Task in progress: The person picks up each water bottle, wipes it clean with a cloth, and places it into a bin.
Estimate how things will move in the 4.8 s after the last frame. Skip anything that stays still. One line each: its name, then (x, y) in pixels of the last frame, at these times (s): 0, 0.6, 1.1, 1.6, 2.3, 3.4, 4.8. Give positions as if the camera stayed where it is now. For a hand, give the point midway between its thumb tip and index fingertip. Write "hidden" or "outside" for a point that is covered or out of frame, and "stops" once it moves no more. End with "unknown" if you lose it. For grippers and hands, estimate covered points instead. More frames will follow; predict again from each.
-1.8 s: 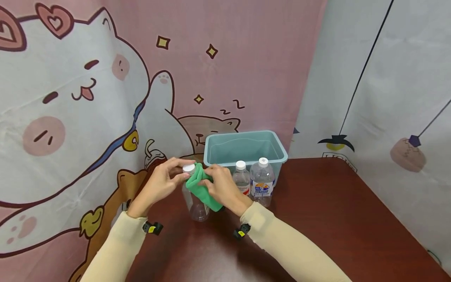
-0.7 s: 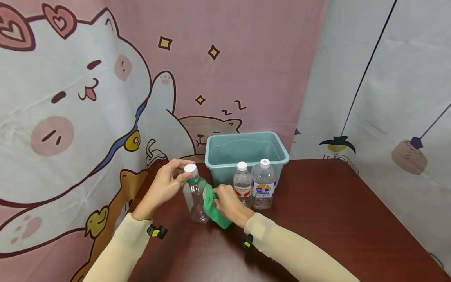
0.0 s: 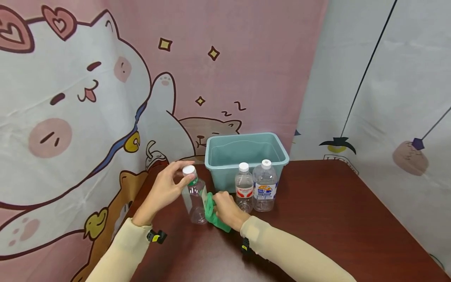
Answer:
green cloth: (214, 214) (213, 212) (210, 200) (203, 189) (205, 192) (215, 215) (201, 190)
right hand: (221, 208) (217, 203) (215, 188) (205, 177) (207, 183) (221, 209) (205, 178)

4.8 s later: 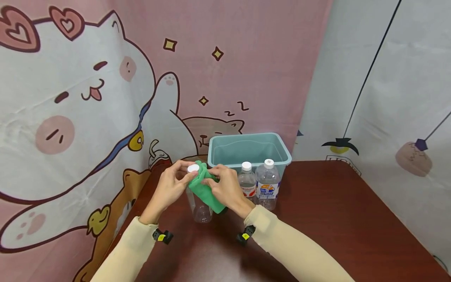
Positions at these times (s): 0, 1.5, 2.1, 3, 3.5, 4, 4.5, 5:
green cloth: (204, 189) (218, 213) (218, 212) (205, 190) (204, 191) (211, 190) (210, 186) (212, 193)
right hand: (208, 177) (223, 207) (222, 203) (209, 178) (208, 177) (217, 177) (215, 174) (216, 182)

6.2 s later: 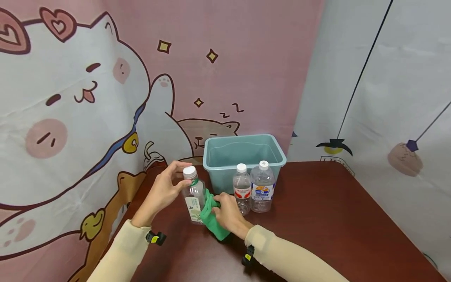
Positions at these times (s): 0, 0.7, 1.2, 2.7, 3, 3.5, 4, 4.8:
green cloth: (212, 218) (202, 194) (200, 189) (212, 219) (211, 214) (202, 197) (198, 189) (207, 202)
right hand: (217, 204) (207, 180) (205, 175) (217, 211) (216, 202) (208, 183) (203, 174) (214, 190)

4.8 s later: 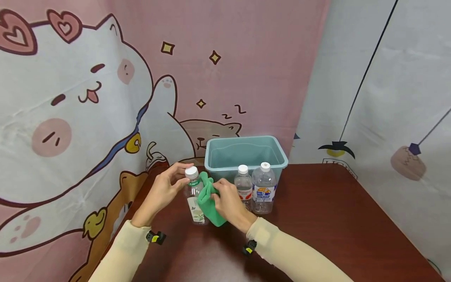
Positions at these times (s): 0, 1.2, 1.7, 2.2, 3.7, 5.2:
clear bottle with green label: (195, 200) (196, 199) (193, 202) (194, 203) (184, 153) (219, 148)
green cloth: (209, 202) (212, 215) (202, 198) (201, 192) (216, 200) (222, 202)
left hand: (196, 174) (195, 174) (195, 173) (196, 174) (173, 128) (222, 132)
right hand: (215, 191) (217, 203) (208, 184) (207, 176) (223, 191) (229, 195)

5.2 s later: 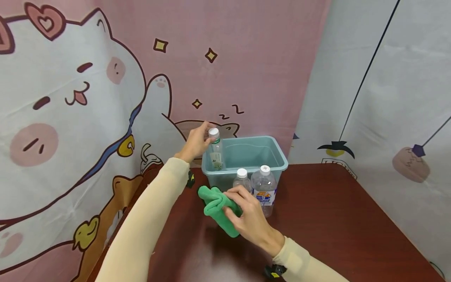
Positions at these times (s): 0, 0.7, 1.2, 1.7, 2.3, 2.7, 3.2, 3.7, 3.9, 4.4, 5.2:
green cloth: (220, 209) (225, 209) (235, 212) (244, 213) (252, 214) (254, 212) (252, 201) (252, 192) (251, 189) (238, 204) (227, 203)
small clear bottle with red label: (242, 182) (242, 182) (242, 182) (242, 182) (248, 193) (236, 205) (224, 211) (222, 211) (225, 211) (225, 221) (215, 222)
left hand: (219, 134) (219, 137) (220, 144) (245, 170) (249, 176) (240, 176) (231, 180) (228, 181) (229, 182) (233, 186) (228, 186)
right hand: (227, 202) (233, 202) (244, 203) (254, 204) (262, 205) (264, 204) (264, 192) (265, 180) (262, 179) (242, 191) (232, 187)

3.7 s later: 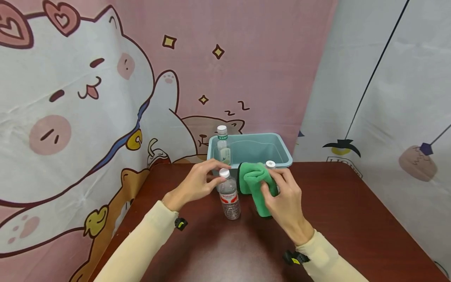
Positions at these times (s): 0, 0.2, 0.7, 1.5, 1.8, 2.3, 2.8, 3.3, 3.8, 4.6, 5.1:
green cloth: (256, 186) (255, 183) (242, 198) (231, 197) (233, 202) (237, 216) (239, 219) (237, 199) (231, 195) (238, 216) (240, 221)
small clear bottle with red label: (228, 195) (229, 196) (229, 203) (226, 209) (223, 208) (224, 200) stops
right hand: (269, 175) (267, 174) (247, 186) (237, 181) (237, 191) (237, 209) (240, 205) (240, 187) (233, 182) (240, 203) (240, 210)

